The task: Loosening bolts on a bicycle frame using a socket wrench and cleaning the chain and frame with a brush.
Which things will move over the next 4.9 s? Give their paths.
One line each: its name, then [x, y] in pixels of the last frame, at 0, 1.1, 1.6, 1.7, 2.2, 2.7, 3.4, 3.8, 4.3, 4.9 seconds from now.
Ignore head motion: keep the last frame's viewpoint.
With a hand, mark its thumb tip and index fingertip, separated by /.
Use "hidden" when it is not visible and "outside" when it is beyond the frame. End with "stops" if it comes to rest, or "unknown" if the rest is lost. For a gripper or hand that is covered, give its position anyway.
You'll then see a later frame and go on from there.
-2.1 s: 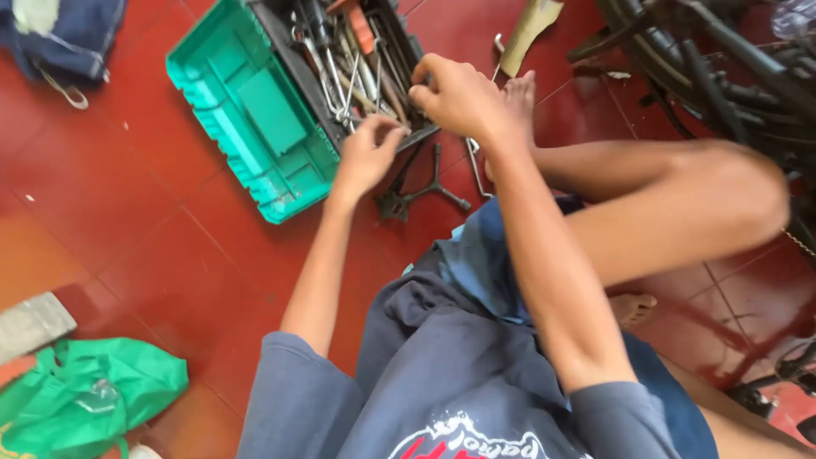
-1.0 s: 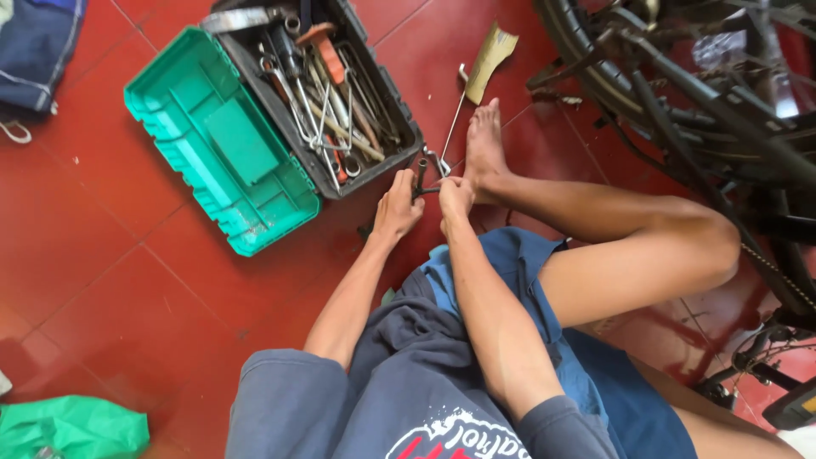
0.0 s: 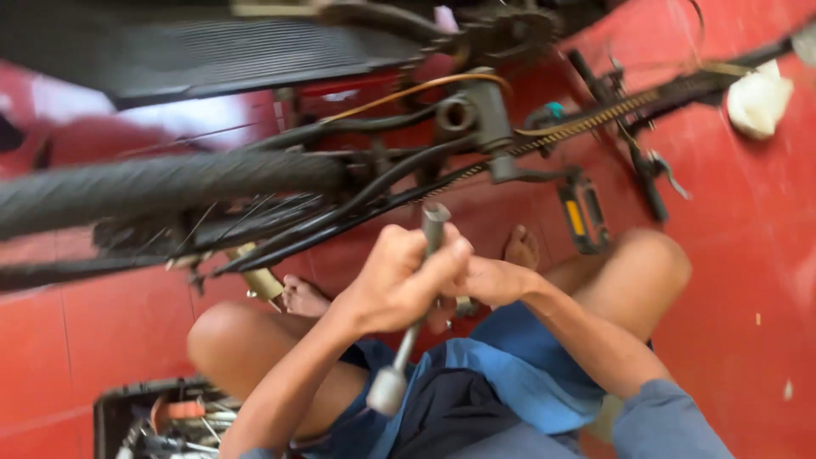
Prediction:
Y-shaped metal socket wrench: [425, 296] [473, 246] [561, 274] [558, 264] [569, 245] [569, 238] [568, 234] [560, 238] [562, 240] [563, 247]
orange-black pedal on plain crank arm: [583, 214] [583, 214] [583, 214] [583, 214] [583, 214] [647, 211] [664, 200] [698, 193] stops
left hand: [463, 241]/[456, 280] [521, 229]/[529, 221] [544, 114]/[546, 55] [558, 74]/[551, 9] outside outside outside [651, 140]/[623, 149] [632, 279]/[624, 266] [539, 242]/[537, 213]
right hand: [432, 288]/[431, 311] [460, 281]/[492, 217] [565, 236]/[582, 193] [569, 228]/[571, 191] [581, 206]/[574, 169] [579, 197]/[584, 164] [578, 190]/[581, 156] [570, 202]/[578, 183] [553, 222]/[559, 202] [557, 245]/[547, 231]

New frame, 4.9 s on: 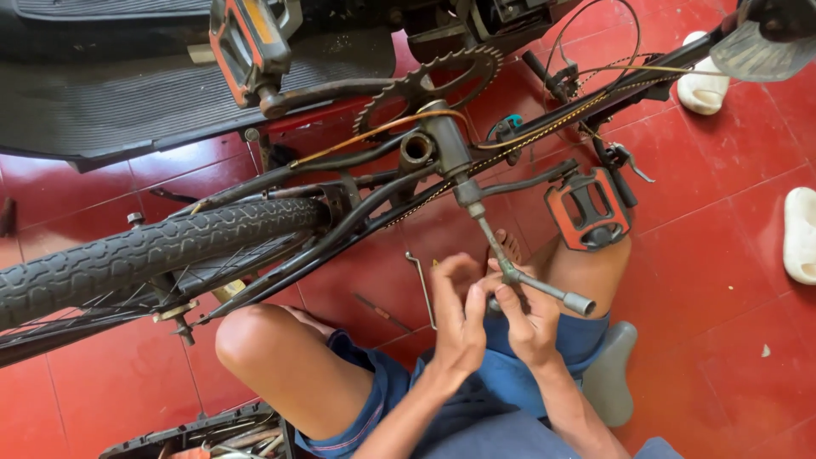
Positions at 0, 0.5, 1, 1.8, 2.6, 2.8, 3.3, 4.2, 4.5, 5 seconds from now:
Y-shaped metal socket wrench: [509, 272] [506, 279] [502, 284] [509, 282] [498, 285] [498, 281] [505, 278] stops
orange-black pedal on plain crank arm: [587, 210] [587, 210] [669, 203] [591, 193] [641, 202] stops
orange-black pedal on chainring crank: [252, 46] [252, 46] [294, 104] [245, 74] [275, 99] stops
left hand: [479, 287]/[470, 255] [480, 275]/[508, 316] [485, 277]/[503, 321] [491, 270]/[511, 316] [486, 273]/[511, 313] [502, 278]/[517, 300] [438, 205]/[399, 172] [477, 204]/[392, 166] [476, 221]/[398, 160] [473, 220]/[397, 160]
right hand: [496, 282]/[484, 271] [669, 298]/[559, 260] [775, 255]/[681, 153] [605, 190]/[603, 165] [604, 232]/[586, 206] [492, 284]/[497, 243] [497, 258]/[490, 220] [505, 295]/[489, 230] [550, 275]/[490, 255] [500, 249]/[493, 266]

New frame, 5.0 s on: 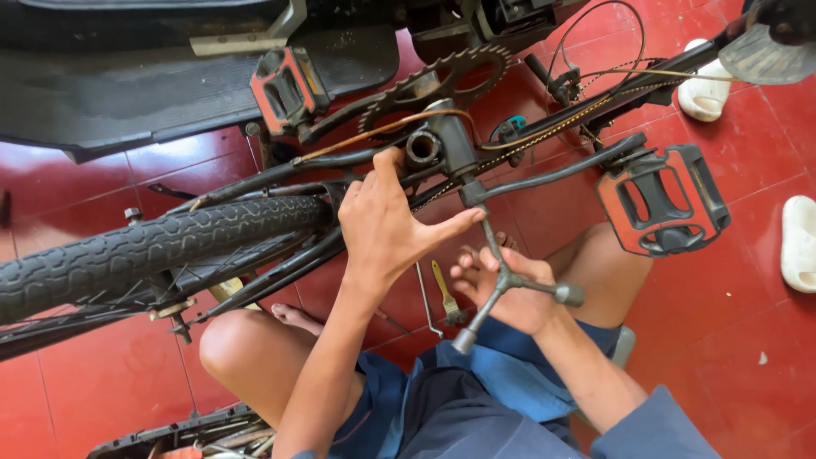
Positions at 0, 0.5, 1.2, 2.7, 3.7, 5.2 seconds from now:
Y-shaped metal socket wrench: [506, 278] [504, 276] [498, 280] [508, 285] [483, 286] [513, 277]
left hand: [478, 222]/[402, 159] [474, 221]/[401, 159] [470, 219]/[403, 159] [474, 227]/[402, 163] [463, 229]/[401, 163] [462, 211]/[404, 156]
right hand: [504, 252]/[496, 269] [496, 236]/[472, 242] [492, 239]/[467, 253] [503, 222]/[473, 242] [467, 263]/[469, 264] [499, 221]/[482, 238]

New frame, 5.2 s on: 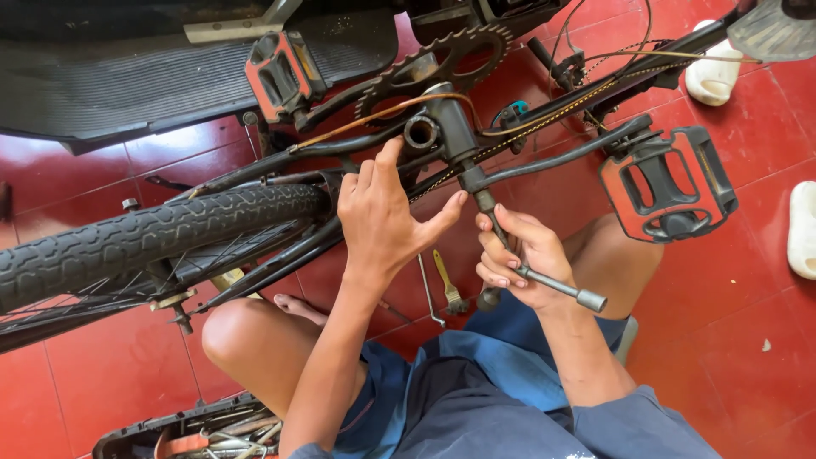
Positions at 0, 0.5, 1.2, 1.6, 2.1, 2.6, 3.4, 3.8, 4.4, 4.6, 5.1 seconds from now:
Y-shaped metal socket wrench: [513, 263] [515, 261] [512, 268] [505, 267] [503, 258] [515, 273] [507, 266] [493, 269] [501, 256] [467, 264] [429, 254]
left hand: [461, 196]/[401, 140] [477, 210]/[398, 137] [474, 213]/[400, 143] [472, 212]/[401, 142] [466, 221]/[451, 199] [485, 204]/[485, 203] [481, 197]/[501, 198] [497, 212]/[501, 202] [492, 225]/[493, 205] [463, 239]/[491, 228] [423, 217]/[440, 220]
right hand: [498, 206]/[481, 224] [495, 199]/[477, 216] [495, 231]/[476, 239] [482, 236]/[480, 241] [475, 236]/[482, 236] [494, 214]/[470, 248] [493, 240]/[475, 239] [476, 248]/[477, 238] [486, 232]/[486, 226] [462, 267]/[473, 247] [459, 197]/[481, 194]

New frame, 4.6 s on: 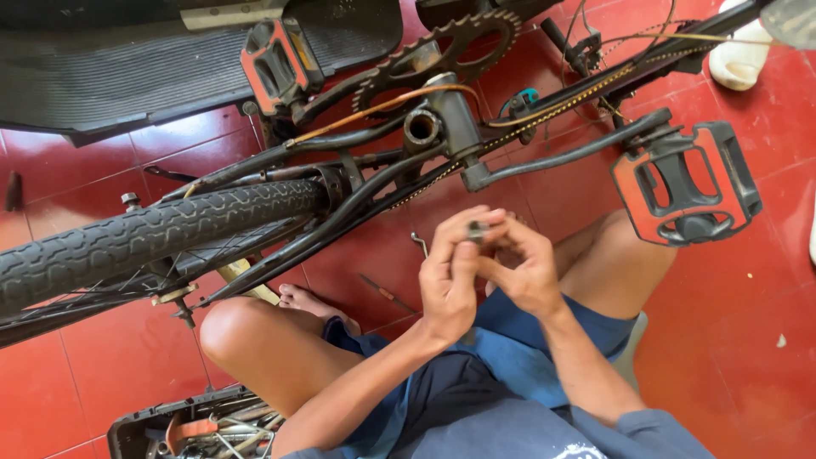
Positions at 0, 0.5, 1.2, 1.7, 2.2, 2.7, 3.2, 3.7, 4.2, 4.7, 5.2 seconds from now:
Y-shaped metal socket wrench: [472, 261] [421, 270] [396, 307] [405, 297] [402, 306] [411, 325] [384, 332] [363, 326] [348, 352] [385, 303] [366, 299]
small dark crank nut: hidden [478, 190] [482, 189] [483, 188] [484, 187] [482, 188] [483, 188] [496, 189] [442, 229] [411, 251] [417, 262]
left hand: [467, 236]/[497, 225] [426, 213]/[444, 214] [435, 214]/[455, 215] [428, 210]/[448, 213] [414, 209]/[437, 213] [411, 212]/[433, 216] [409, 212]/[430, 217] [413, 209]/[433, 214] [403, 227]/[421, 229] [385, 258]/[390, 264] [369, 264]/[369, 269]
right hand: [468, 263]/[479, 242] [463, 190]/[487, 188] [475, 198]/[492, 189] [470, 202]/[504, 188] [474, 193]/[494, 189] [469, 195]/[499, 187] [473, 196]/[489, 195] [490, 198]/[508, 199] [440, 236]/[439, 226] [406, 257]/[405, 252] [418, 282]/[415, 275]

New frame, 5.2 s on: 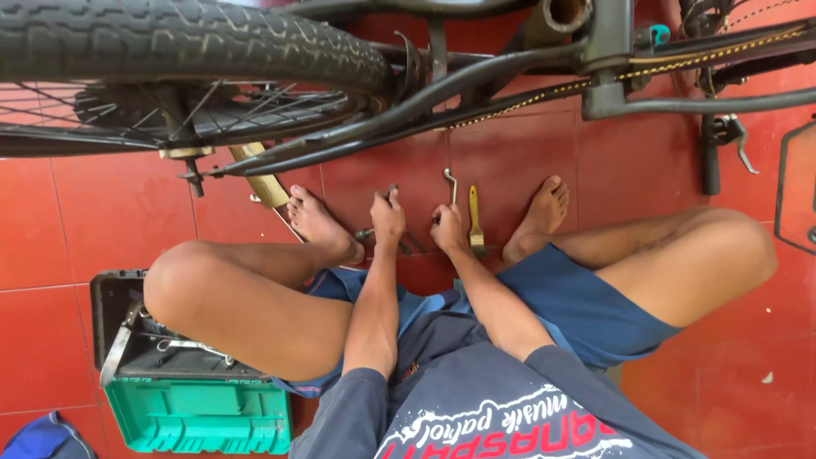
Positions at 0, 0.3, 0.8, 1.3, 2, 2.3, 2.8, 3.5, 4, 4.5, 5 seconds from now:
Y-shaped metal socket wrench: [386, 224] [387, 219] [391, 210] [379, 203] [408, 233] stops
yellow-handled paintbrush: [474, 221] [474, 221] [474, 221] [492, 222] [569, 201] outside hidden outside outside hidden hidden
small dark crank nut: [443, 204] [443, 211] [444, 221] stops
left hand: [393, 190]/[390, 195] [395, 189]/[390, 193] [394, 179]/[390, 184] [382, 178]/[376, 174] [453, 183]/[452, 171] [593, 204]/[609, 190] [612, 98]/outside [621, 147]/outside [618, 162]/outside [587, 112]/outside [579, 105]/outside
right hand: [436, 223]/[435, 216] [436, 217]/[437, 204] [412, 239]/[412, 227] [467, 226]/[476, 219] [504, 190]/[525, 178] [656, 209]/[688, 223] [681, 212]/[678, 193] [623, 194]/[625, 187] [642, 210]/[666, 199] [741, 85]/[717, 114] [751, 61]/[744, 92]

